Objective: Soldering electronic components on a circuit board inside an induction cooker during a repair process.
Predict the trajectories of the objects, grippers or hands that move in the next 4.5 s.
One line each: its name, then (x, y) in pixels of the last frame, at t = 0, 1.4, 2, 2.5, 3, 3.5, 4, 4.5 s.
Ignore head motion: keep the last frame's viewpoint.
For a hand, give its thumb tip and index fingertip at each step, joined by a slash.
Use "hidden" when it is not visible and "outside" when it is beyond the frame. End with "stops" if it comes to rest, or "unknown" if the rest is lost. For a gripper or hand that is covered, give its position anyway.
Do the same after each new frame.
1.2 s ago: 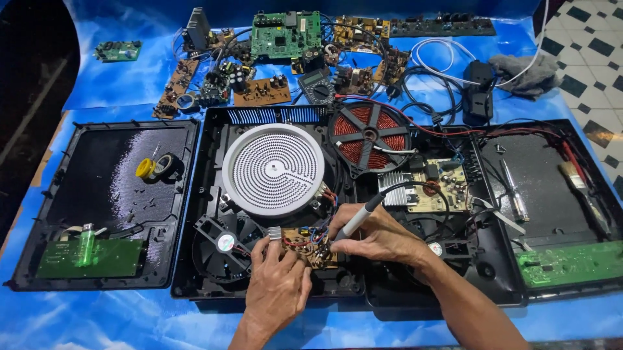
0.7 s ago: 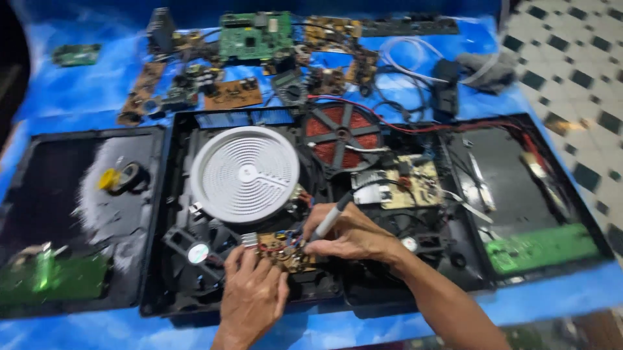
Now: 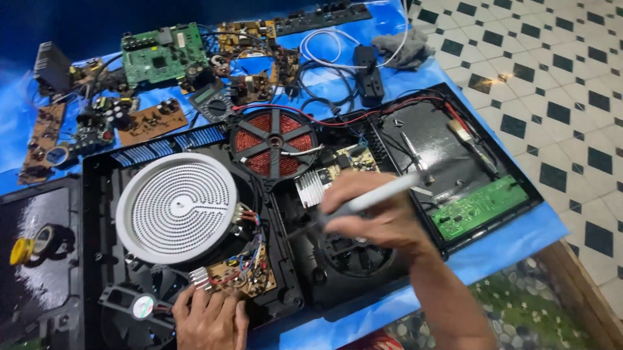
white-handled soldering iron: (370, 199) (448, 173) (448, 174) (446, 168) (437, 170) (432, 170) stops
left hand: (241, 303)/(240, 300) (303, 285)/(294, 274) (300, 286)/(295, 275) (301, 285)/(296, 275) (301, 286)/(297, 276) (300, 286)/(296, 276) (297, 284)/(296, 275) (296, 274)/(290, 287)
right hand: (327, 225)/(325, 212) (408, 170)/(412, 167) (409, 171)/(410, 171) (407, 164)/(410, 162) (401, 166)/(404, 163) (396, 168)/(400, 161) stops

